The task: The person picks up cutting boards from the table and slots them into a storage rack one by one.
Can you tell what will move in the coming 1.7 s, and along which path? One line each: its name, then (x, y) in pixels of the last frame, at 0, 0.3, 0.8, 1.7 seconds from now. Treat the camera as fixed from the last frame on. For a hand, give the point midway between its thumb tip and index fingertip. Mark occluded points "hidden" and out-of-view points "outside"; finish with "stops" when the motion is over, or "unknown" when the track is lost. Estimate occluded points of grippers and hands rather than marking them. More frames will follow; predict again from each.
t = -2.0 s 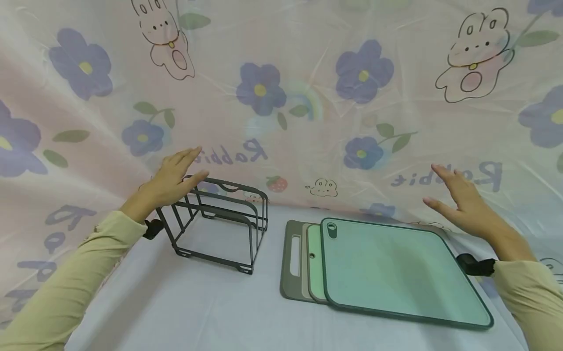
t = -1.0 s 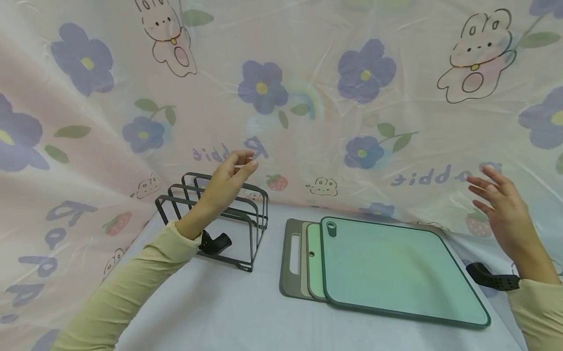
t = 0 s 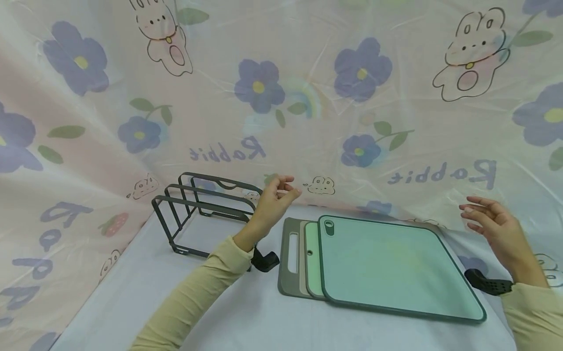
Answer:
left hand: (300, 185) (304, 193) (309, 207) (318, 229)
right hand: (474, 207) (470, 215) (468, 225) (459, 247)

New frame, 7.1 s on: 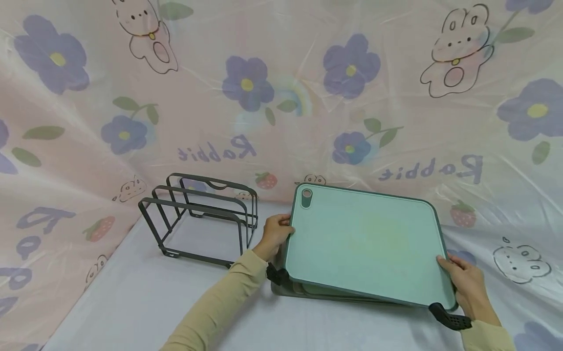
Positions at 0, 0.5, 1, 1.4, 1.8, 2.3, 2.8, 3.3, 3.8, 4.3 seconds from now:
teal cutting board with dark rim: (368, 245) (373, 237) (380, 230) (389, 220) (394, 210) (392, 196) (379, 180) (354, 166) (330, 162) (307, 155)
left hand: (296, 224) (297, 214) (299, 208) (301, 199) (298, 184) (288, 170) (272, 154) (253, 138) (236, 134) (219, 132)

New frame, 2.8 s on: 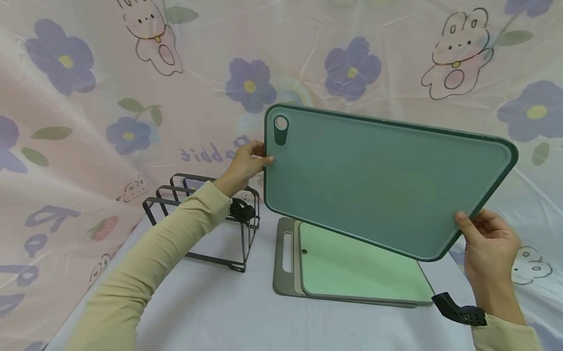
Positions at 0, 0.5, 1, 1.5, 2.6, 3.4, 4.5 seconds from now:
teal cutting board with dark rim: (380, 180) (355, 167) (332, 162) (309, 156) (264, 152) (242, 156) (229, 162)
left hand: (274, 154) (255, 139) (239, 135) (222, 133) (186, 133) (165, 137) (154, 147)
right hand: (467, 212) (437, 201) (410, 195) (385, 185) (340, 177) (316, 180) (301, 184)

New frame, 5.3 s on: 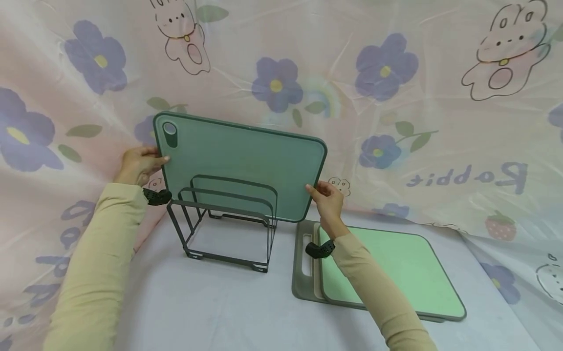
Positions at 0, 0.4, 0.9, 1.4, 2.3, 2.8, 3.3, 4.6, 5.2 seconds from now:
teal cutting board with dark rim: (239, 167) (234, 169) (231, 172) (226, 174) (223, 176) stops
dark metal storage rack: (225, 221) (227, 222) (228, 221) (229, 220) (231, 220) (234, 222) (236, 222) stops
left hand: (169, 154) (165, 160) (163, 168) (156, 171) (151, 174) (151, 178) (152, 178) (154, 177) (145, 167)
right hand: (313, 184) (310, 179) (308, 175) (302, 176) (299, 176) (300, 174) (301, 174) (303, 173) (313, 168)

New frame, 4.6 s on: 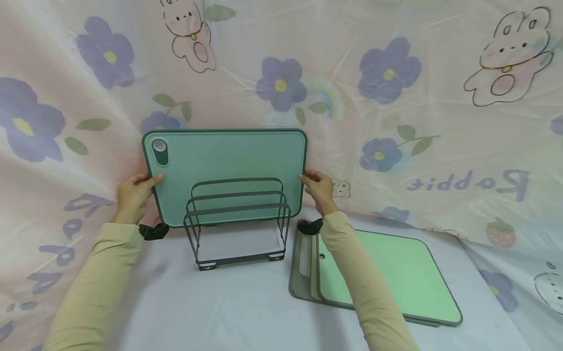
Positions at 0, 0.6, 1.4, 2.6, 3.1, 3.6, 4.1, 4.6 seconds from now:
left hand: (157, 173) (149, 162) (182, 151) (284, 178) (314, 195) (331, 210) (332, 225) (331, 236)
right hand: (305, 174) (315, 169) (343, 168) (416, 192) (449, 211) (465, 225) (463, 238) (462, 248)

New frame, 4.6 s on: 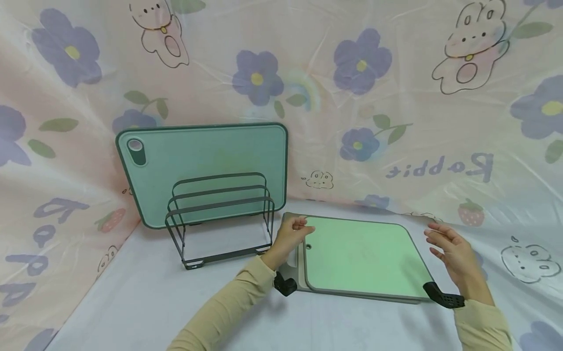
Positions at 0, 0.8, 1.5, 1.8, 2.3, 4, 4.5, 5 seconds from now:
left hand: (314, 226) (312, 238) stops
right hand: (435, 230) (430, 244) (430, 254) (428, 259) (423, 262) (428, 263) unknown

